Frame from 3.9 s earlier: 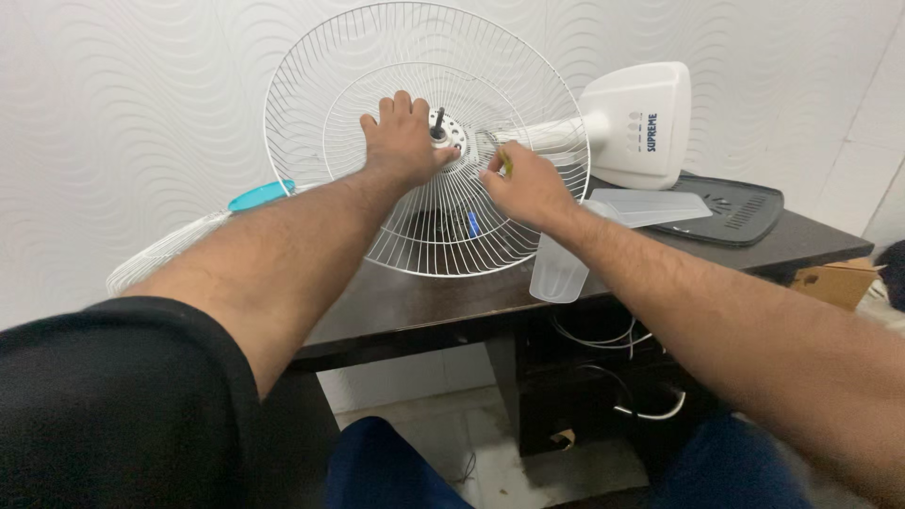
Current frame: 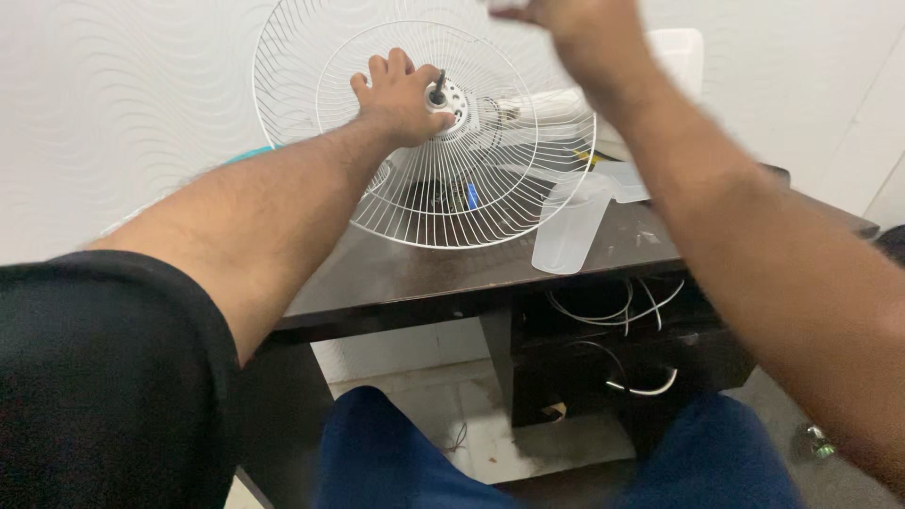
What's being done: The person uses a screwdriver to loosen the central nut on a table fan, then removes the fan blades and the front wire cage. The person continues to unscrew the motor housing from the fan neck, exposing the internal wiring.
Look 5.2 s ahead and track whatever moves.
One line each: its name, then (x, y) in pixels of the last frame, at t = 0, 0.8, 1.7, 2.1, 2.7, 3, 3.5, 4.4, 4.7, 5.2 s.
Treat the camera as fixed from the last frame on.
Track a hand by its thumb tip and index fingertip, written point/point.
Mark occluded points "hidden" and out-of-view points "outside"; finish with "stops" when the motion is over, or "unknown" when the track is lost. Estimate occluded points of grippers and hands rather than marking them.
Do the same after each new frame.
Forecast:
front wire cage with blue badge: (233, 164) (233, 164) (233, 164) (233, 164) (233, 164) (233, 164) (233, 164) (233, 164) (233, 164) (232, 198)
left hand: (450, 123)/(436, 75) (446, 114)/(416, 72) (449, 116)/(428, 68) (446, 119)/(409, 76) (444, 114)/(425, 73) (454, 115)/(410, 83) (459, 105)/(414, 73) (446, 120)/(415, 69) (458, 116)/(417, 72) (268, 145)/(240, 141)
right hand: (487, 27)/outside (445, 215)/(452, 146) (448, 213)/(452, 144) (448, 214)/(453, 147) (448, 213)/(452, 145) (448, 213)/(450, 145) (449, 212)/(451, 144) (461, 111)/(468, 92) (466, 110)/(467, 93) (469, 127)/(471, 97)

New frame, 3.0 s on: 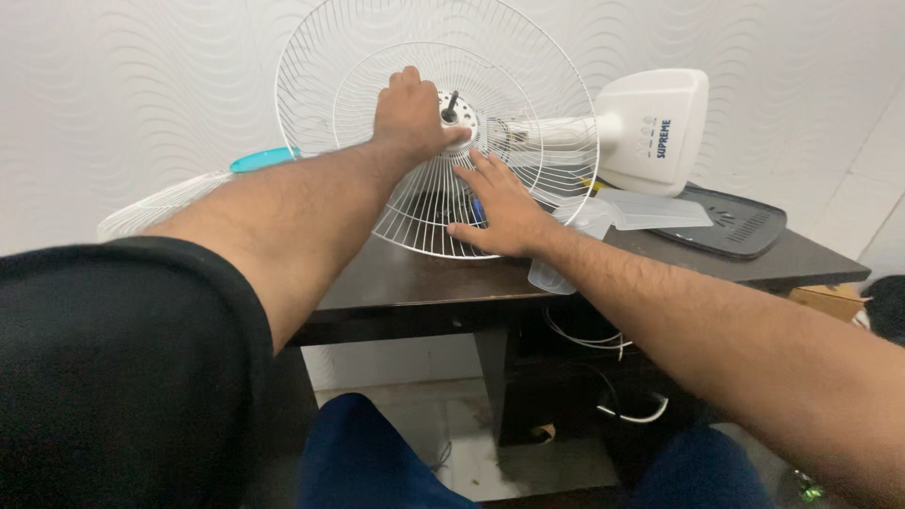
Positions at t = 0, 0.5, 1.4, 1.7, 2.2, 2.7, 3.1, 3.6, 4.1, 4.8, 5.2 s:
white rear wire cage: (443, 122) (442, 123) (451, 123) (451, 120) (451, 125) (455, 126) (454, 125) (454, 124) (454, 124) (459, 126) (462, 126)
front wire cage with blue badge: (201, 187) (201, 187) (201, 187) (201, 187) (249, 206) (255, 204) (271, 215) (279, 214) stops
left hand: (465, 138)/(425, 105) (470, 129)/(429, 96) (457, 142)/(431, 92) (469, 139)/(432, 95) (283, 155)/(256, 149) (296, 171)/(286, 175) (331, 184)/(317, 176) (346, 186)/(321, 172) (348, 191)/(321, 170) stops
right hand: (454, 231)/(460, 166) (455, 231)/(461, 165) (472, 134)/(479, 117) (477, 134)/(479, 118) (479, 150)/(482, 122) (479, 152)/(481, 123) (483, 154)/(480, 124) (485, 158)/(486, 124) (497, 174)/(521, 145) (595, 139)/(593, 161) (602, 130)/(600, 154)

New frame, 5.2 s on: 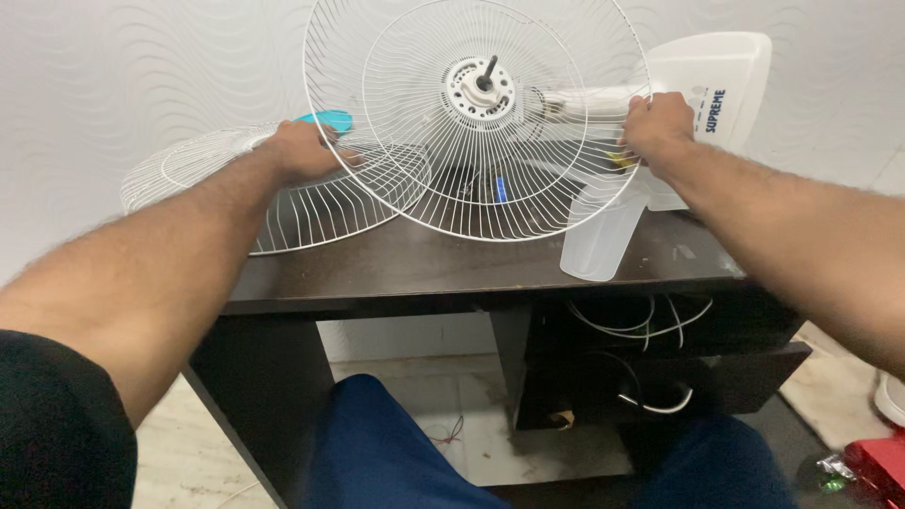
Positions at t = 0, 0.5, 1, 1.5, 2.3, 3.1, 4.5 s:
white rear wire cage: (478, 91) (499, 90) (498, 91) (501, 88) (497, 82) stops
front wire cage with blue badge: (283, 187) (306, 185) (314, 181) (279, 144) stops
white plastic lock nut: (484, 88) (484, 88) (484, 88) (484, 88) (499, 73) stops
white table fan body with motor: (641, 100) (661, 102) (664, 101) (663, 91) stops
left hand: (360, 163)/(330, 138) (384, 161)/(363, 136) (376, 154)/(359, 136) (419, 33)/(413, 21) (508, 96)/(491, 57) (506, 102)/(481, 58) (505, 96)/(490, 62)
right hand: (633, 96)/(628, 123) (654, 101)/(646, 127) (651, 106)/(642, 131) (561, 107)/(575, 81) (518, 153)/(531, 105) stops

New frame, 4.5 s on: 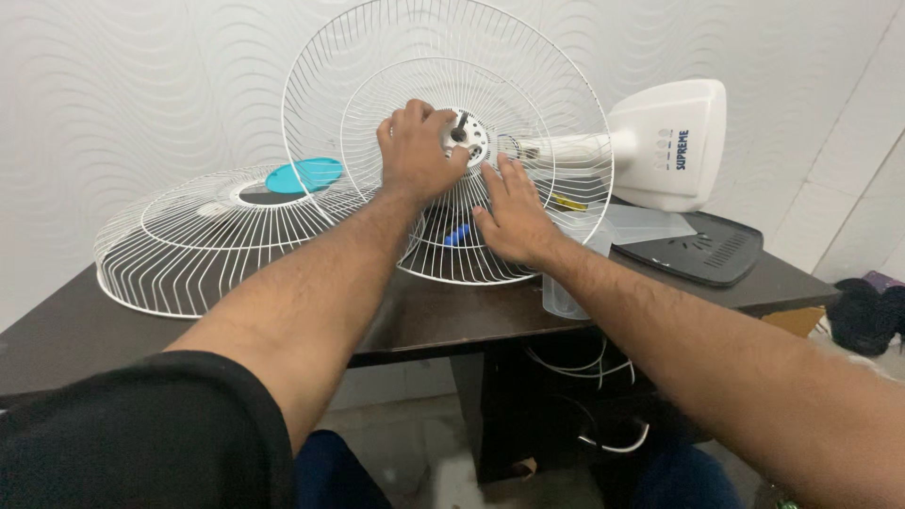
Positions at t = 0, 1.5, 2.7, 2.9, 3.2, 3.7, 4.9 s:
left hand: (464, 153)/(448, 122) (453, 199)/(451, 171) (439, 153)/(434, 135) (436, 149)/(446, 117) (436, 159)/(457, 119) (454, 162)/(459, 122) (461, 155)/(467, 118)
right hand: (478, 210)/(489, 162) (459, 236)/(484, 167) (471, 158)/(484, 122) (471, 153)/(486, 145) (479, 158)/(482, 154) (458, 230)/(462, 174) (457, 229)/(468, 169)

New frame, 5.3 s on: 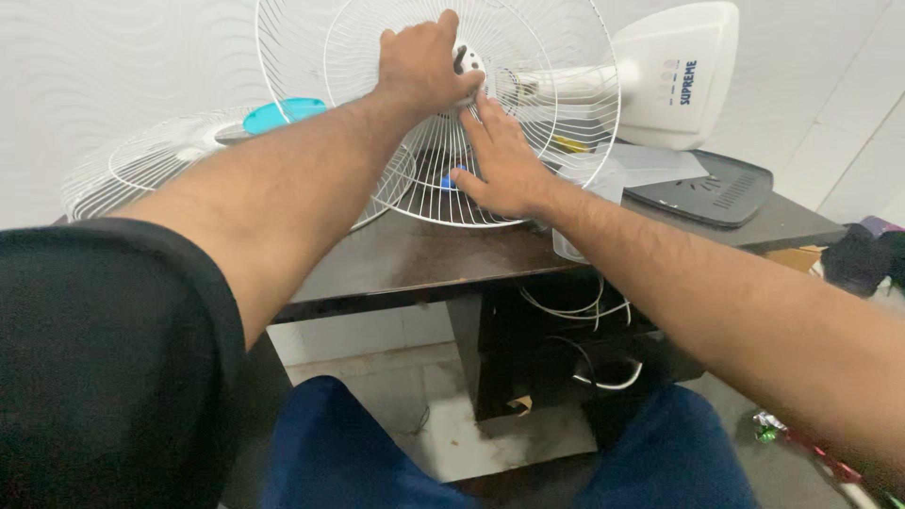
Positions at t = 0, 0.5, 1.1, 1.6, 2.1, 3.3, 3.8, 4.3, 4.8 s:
white plastic lock nut: (458, 66) (453, 73) (453, 74) (454, 73) (452, 69) (434, 56) (434, 56) (434, 56) (453, 65)
left hand: (475, 82)/(450, 40) (469, 90)/(434, 50) (459, 95)/(448, 76) (455, 96)/(458, 39) (469, 92)/(442, 39) (456, 508)/(438, 491) unknown
right hand: (456, 176)/(469, 109) (456, 178)/(467, 108) (455, 176)/(466, 104) (455, 174)/(470, 105) (457, 175)/(468, 106) (460, 170)/(472, 102) (438, 175)/(447, 103) (459, 182)/(470, 115) (463, 190)/(476, 124)

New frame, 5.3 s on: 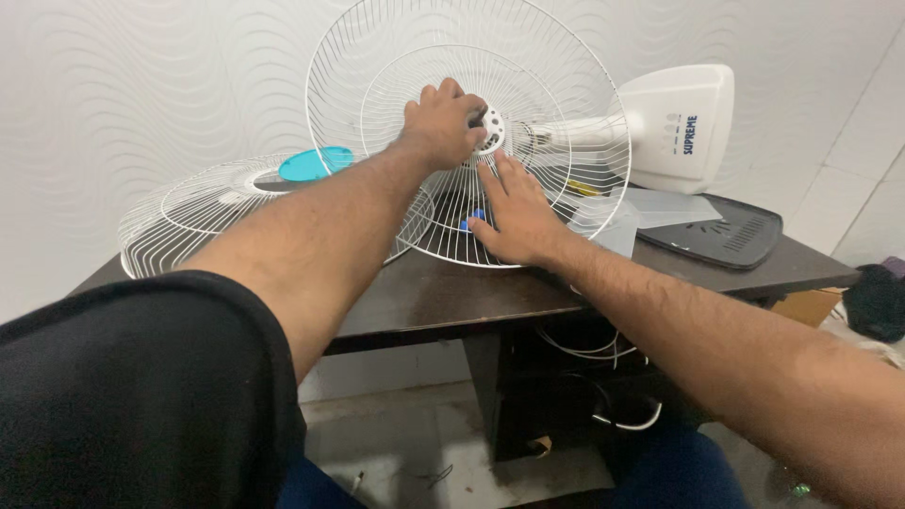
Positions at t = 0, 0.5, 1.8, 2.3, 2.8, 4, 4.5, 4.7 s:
white rear wire cage: (471, 131) (465, 130) (455, 151) (462, 150) (464, 148) (255, 148) (269, 163) (263, 166)
white plastic lock nut: (477, 124) (472, 125) hidden (281, 167) hidden hidden hidden hidden
left hand: (481, 139)/(480, 108) (473, 150)/(488, 115) (411, 42)/(378, 30) (286, 181)/(274, 156) (314, 95)/(307, 123) (21, 143)/(28, 154) (61, 150)/(49, 186) (78, 137)/(22, 154)
right hand: (473, 223)/(485, 163) (471, 225)/(481, 165) (472, 234)/(474, 180) (478, 233)/(479, 179) (479, 232)/(481, 178) (574, 153)/(571, 153) (566, 156)/(566, 159) (556, 159)/(556, 164)

